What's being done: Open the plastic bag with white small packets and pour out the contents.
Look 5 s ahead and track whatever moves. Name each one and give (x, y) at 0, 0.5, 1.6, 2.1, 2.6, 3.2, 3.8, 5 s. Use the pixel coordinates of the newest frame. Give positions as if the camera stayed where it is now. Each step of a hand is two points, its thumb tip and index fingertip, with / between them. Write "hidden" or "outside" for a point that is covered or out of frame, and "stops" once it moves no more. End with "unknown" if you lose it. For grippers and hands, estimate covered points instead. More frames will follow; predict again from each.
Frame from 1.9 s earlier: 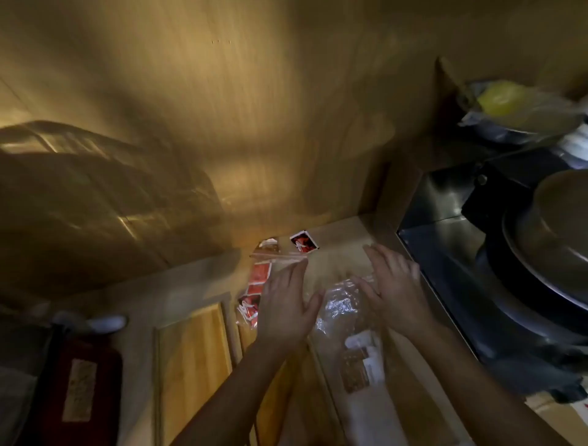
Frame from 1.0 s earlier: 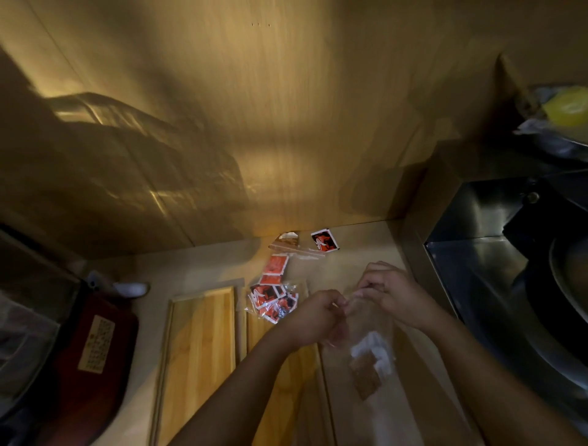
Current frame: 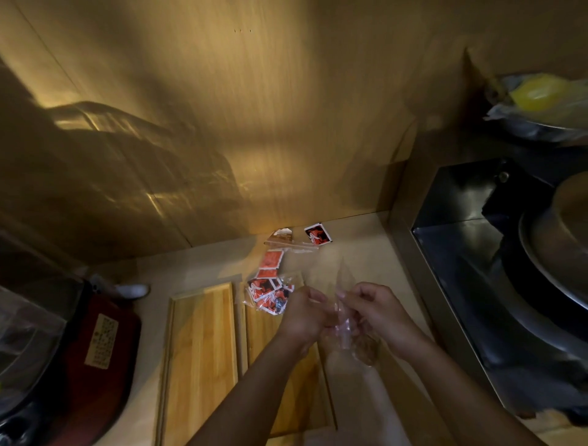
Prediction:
clear zip bag for white packets: (352, 322) (343, 322) (341, 322) (345, 328) (342, 340) (335, 336) (354, 331) (271, 299)
bunch of white and brown packets: (363, 346) (362, 348) (358, 349) (361, 353) (355, 349) (348, 343) (363, 347) (269, 352)
left hand: (339, 316)/(327, 299) (352, 324)/(326, 297) (333, 317)/(338, 325) (346, 327)/(344, 355) (330, 333)/(338, 316) (304, 306)/(303, 317) (373, 348)/(353, 319) (240, 245)/(249, 250)
right hand: (336, 290)/(344, 306) (340, 311)/(340, 317) (345, 311)/(349, 329) (346, 314)/(360, 329) (345, 341)/(354, 347) (357, 304)/(367, 322) (363, 294)/(374, 318) (305, 343)/(298, 312)

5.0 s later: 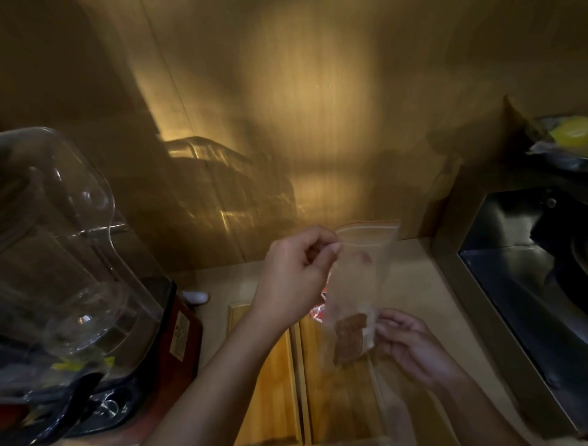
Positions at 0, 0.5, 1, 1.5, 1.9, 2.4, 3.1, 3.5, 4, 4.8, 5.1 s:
clear zip bag for white packets: (356, 290) (332, 352) (335, 360) (332, 355) (335, 363) (339, 390) (348, 362) (352, 363) (383, 322) (401, 344) (415, 327)
bunch of white and brown packets: (354, 336) (345, 389) (348, 395) (343, 388) (335, 362) (335, 374) (328, 349) (339, 370) stops
left hand: (338, 242)/(343, 246) (290, 307)/(292, 304) (302, 332)/(302, 349) (301, 383)/(307, 386) (304, 374)/(309, 388) (304, 388)/(314, 402) (296, 367)/(288, 364) (300, 344)/(292, 351) (351, 317)/(356, 319) (380, 348)/(383, 361) (338, 289)/(345, 293)
right hand: (377, 337)/(362, 316) (367, 392)/(369, 388) (365, 382)/(368, 387) (358, 389)/(362, 394) (360, 379)/(369, 387) (363, 393)/(373, 404) (365, 348)/(376, 360) (370, 326)/(386, 343) (414, 301)/(416, 314) (447, 342)/(451, 358) (397, 291)/(395, 294)

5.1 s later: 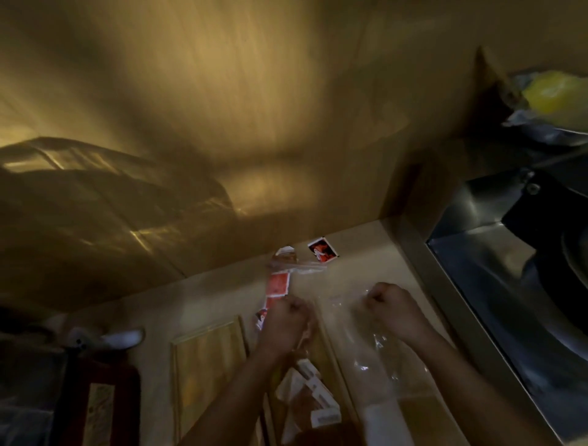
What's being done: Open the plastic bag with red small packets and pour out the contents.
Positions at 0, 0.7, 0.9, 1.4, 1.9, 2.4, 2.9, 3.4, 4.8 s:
clear zip bag for red packets: (286, 287) (291, 306) (290, 305) (271, 301) (225, 370) (195, 392) (201, 403) (190, 394) (186, 417)
bunch of red packets: (274, 294) (285, 319) (287, 317) (273, 324) (225, 397) (204, 415) (200, 432) (192, 423) outside
left hand: (299, 309)/(308, 317) (273, 275)/(257, 281) (276, 278)/(280, 292) (240, 302)/(240, 288) (204, 350)/(204, 369) (165, 380)/(164, 394) (171, 378)/(170, 406) (167, 377)/(172, 399) outside/(180, 438)
right hand: (366, 300)/(364, 305) (311, 276)/(306, 273) (306, 269)/(300, 274) (280, 263)/(282, 282) (197, 321)/(210, 342) (160, 377)/(158, 377) (171, 388)/(177, 404) (198, 400)/(192, 421) (178, 439)/outside

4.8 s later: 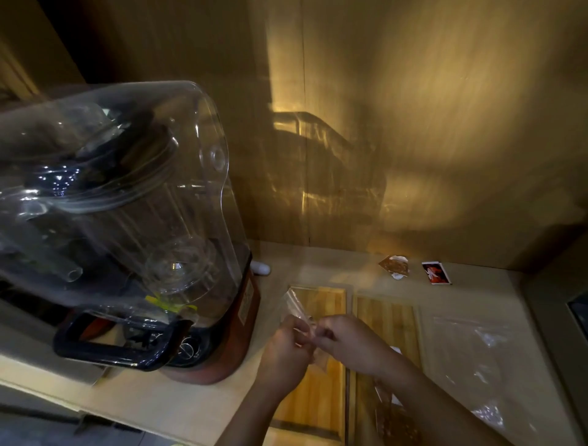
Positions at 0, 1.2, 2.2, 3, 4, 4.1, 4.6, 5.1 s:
clear zip bag for red packets: (307, 329) (306, 343) (320, 321) (305, 304) (315, 350) (315, 351) (316, 349) (312, 353)
bunch of red packets: (314, 354) (310, 348) (315, 340) (299, 340) (314, 380) (314, 381) (315, 368) (313, 349)
left hand: (308, 345)/(310, 335) (274, 344)/(279, 346) (307, 304)/(302, 309) (285, 246)/(292, 260) (292, 332)/(293, 339) (291, 360)/(289, 370) (291, 381)/(287, 383) (290, 371)/(296, 385)
right hand: (311, 333)/(313, 343) (320, 322)/(323, 328) (333, 293)/(342, 310) (327, 330)/(326, 329) (342, 386)/(343, 386) (343, 388)/(345, 389) (343, 383)/(342, 383) (339, 391)/(337, 395)

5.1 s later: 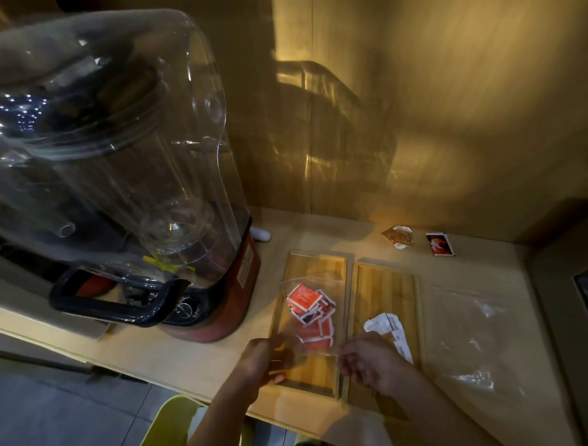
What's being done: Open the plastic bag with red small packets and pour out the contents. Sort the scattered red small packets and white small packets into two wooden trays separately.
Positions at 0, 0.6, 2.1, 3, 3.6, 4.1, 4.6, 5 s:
clear zip bag for red packets: (311, 318) (301, 309) (471, 316) (463, 319) stops
bunch of red packets: (311, 315) (306, 301) (296, 306) stops
red and black packet: (440, 245) (440, 245) (440, 245) (440, 245) (437, 240) (443, 245) (434, 246) (407, 288)
white and brown packet: (400, 235) (400, 235) (400, 235) (400, 235) (403, 231) (395, 234) (379, 251) (339, 293)
left hand: (287, 332)/(293, 346) (270, 303)/(276, 317) (439, 322)/(440, 327) (411, 239)/(405, 243) (415, 237)/(391, 224) (407, 235)/(400, 236) (380, 247)/(382, 251) (332, 290)/(337, 297)
right hand: (335, 353)/(333, 356) (330, 308)/(333, 317) (518, 353)/(524, 360) (473, 261)/(474, 265) (433, 241)/(446, 238) (441, 241)/(441, 241) (428, 244)/(428, 246) (400, 282)/(398, 287)

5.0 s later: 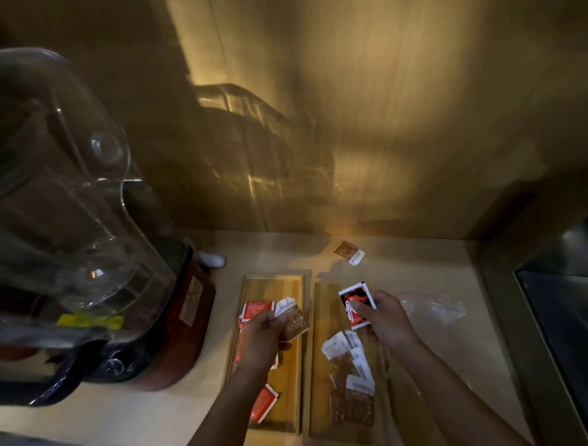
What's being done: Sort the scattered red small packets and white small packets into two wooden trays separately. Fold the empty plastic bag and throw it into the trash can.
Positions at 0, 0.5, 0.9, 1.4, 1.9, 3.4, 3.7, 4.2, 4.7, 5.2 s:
red and black packet: (358, 304) (339, 343) (340, 342) (314, 306) (281, 331) hidden (284, 334) stops
white and brown packet: (291, 318) (262, 353) (263, 352) (340, 373) (334, 380) hidden hidden hidden hidden hidden
white and brown packet: (350, 253) (350, 253) (350, 253) (350, 253) (350, 253) (353, 261) (350, 252) (338, 365) (346, 365) (336, 360)
left hand: (283, 317)/(288, 323) (256, 349)/(255, 354) (256, 345)/(258, 353) (337, 378)/(332, 383) (329, 386)/(335, 391) (349, 251)/(335, 249) (343, 249)/(338, 246) (329, 362)/(324, 359) (351, 330)/(346, 323) (422, 378)/(413, 353)
right hand: (351, 299)/(350, 304) (332, 340)/(333, 336) (334, 339)/(335, 340) (317, 309)/(313, 311) (290, 331)/(291, 332) (331, 309)/(337, 292) (330, 310)/(336, 293) (332, 302)/(341, 299) (374, 293)/(370, 283) (435, 344)/(463, 349)

